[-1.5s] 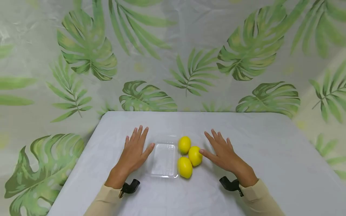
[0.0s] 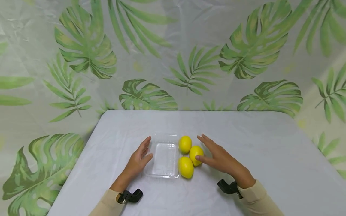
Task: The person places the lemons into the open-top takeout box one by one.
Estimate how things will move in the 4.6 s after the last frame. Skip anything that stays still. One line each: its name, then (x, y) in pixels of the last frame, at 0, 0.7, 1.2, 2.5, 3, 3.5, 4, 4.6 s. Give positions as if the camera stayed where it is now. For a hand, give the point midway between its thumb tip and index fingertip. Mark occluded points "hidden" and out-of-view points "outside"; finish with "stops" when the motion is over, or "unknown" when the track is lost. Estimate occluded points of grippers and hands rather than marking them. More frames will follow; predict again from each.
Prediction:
yellow lemon: (196, 155) (196, 155) (196, 155) (196, 156) (197, 155) (199, 153) (199, 149) (198, 147)
right hand: (199, 147) (196, 153) (195, 155) (195, 156) (196, 155) (198, 152) (198, 148) (196, 147)

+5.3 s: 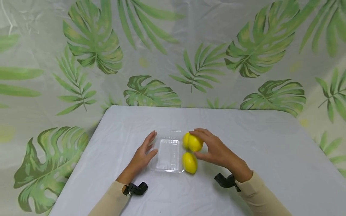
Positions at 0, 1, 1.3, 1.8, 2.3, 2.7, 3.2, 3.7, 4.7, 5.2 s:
yellow lemon: (195, 143) (176, 150) (171, 152) (166, 155) (164, 157) stops
right hand: (194, 142) (175, 150) (169, 153) (164, 155) (162, 156) (162, 156) (162, 157) (162, 156) (172, 154) (179, 155)

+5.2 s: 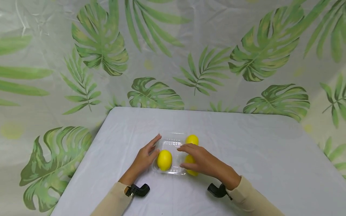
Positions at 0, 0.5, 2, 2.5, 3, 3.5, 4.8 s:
yellow lemon: (192, 166) (192, 166) (193, 162) (194, 161) (195, 162) (197, 162) (200, 150)
right hand: (182, 157) (188, 158) (191, 162) (192, 164) (192, 164) (195, 164) (198, 150)

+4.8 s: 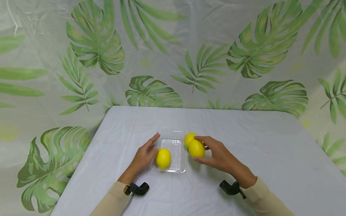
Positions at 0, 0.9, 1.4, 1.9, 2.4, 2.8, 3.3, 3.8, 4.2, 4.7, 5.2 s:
yellow lemon: (196, 149) (183, 140) (175, 139) (171, 139) (168, 139) (168, 141) stops
right hand: (196, 148) (183, 139) (175, 138) (170, 137) (168, 138) (168, 139) (167, 140) (166, 141) (167, 140) (168, 140) (173, 138)

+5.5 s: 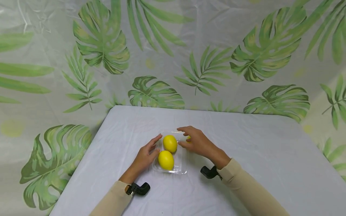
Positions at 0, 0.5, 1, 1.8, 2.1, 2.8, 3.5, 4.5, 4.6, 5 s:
yellow lemon: (189, 139) (189, 139) (189, 139) (189, 139) (189, 139) (194, 142) (195, 141) (198, 139) stops
right hand: (180, 136) (189, 132) (193, 134) (195, 140) (194, 142) (192, 142) (193, 142) (196, 139) stops

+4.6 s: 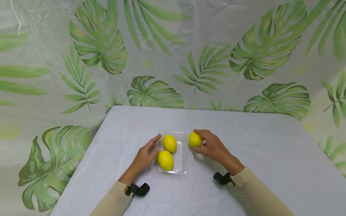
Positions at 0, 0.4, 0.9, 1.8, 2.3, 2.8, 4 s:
yellow lemon: (196, 140) (196, 139) (192, 141) (181, 149) (179, 152) stops
right hand: (196, 138) (196, 138) (192, 140) (182, 148) (181, 151) stops

